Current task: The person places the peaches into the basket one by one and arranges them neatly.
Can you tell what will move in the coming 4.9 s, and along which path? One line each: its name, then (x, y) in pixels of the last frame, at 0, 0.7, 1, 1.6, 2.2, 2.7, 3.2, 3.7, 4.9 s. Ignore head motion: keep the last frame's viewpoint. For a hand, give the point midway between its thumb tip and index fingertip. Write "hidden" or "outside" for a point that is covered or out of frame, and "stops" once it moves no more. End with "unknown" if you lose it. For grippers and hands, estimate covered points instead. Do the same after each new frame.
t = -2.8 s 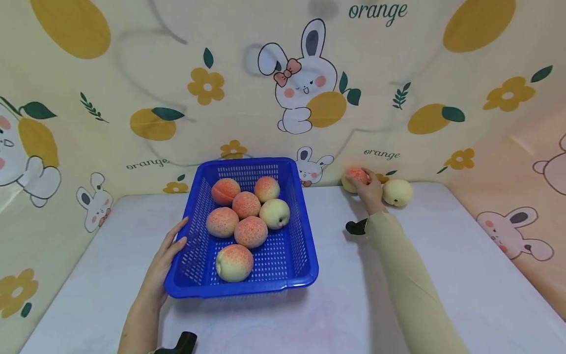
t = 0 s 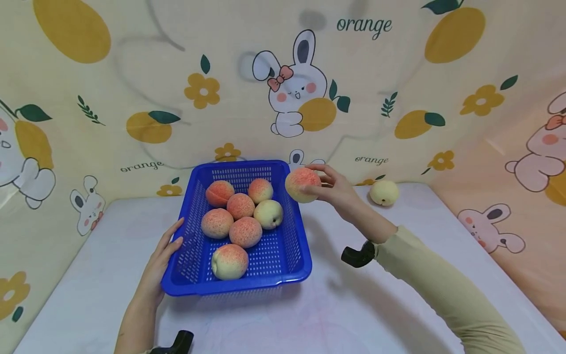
pink and yellow peach: (302, 185) (275, 211) (268, 226) (264, 250) (243, 261) stops
right hand: (310, 178) (279, 204) (270, 220) (262, 246) (249, 250) (262, 228) (288, 203) (311, 187) (365, 179)

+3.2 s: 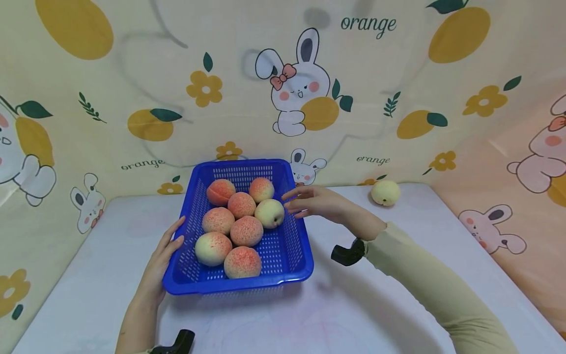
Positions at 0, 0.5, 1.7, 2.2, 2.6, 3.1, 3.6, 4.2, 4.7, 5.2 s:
pale yellow peach with pink blush: (385, 193) (385, 193) (385, 193) (384, 191) (384, 190) (385, 193) (383, 198) (363, 198) (343, 193) (325, 191)
right hand: (290, 202) (313, 186) (366, 179) (389, 176) (392, 179) (391, 183) (388, 191) (368, 190) (348, 188) (330, 186)

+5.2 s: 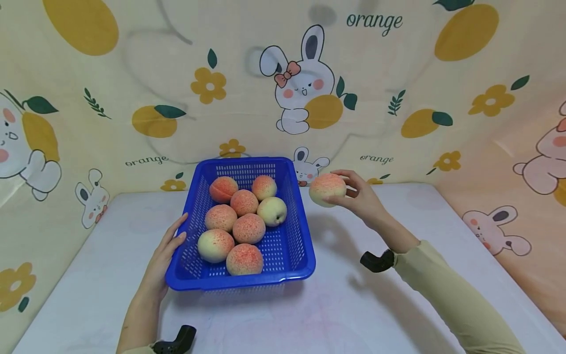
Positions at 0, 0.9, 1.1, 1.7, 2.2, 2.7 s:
pale yellow peach with pink blush: (328, 190) (287, 209) (280, 216) (272, 234) (274, 240) (274, 245)
right hand: (333, 185) (291, 206) (283, 213) (274, 232) (276, 239) (276, 230)

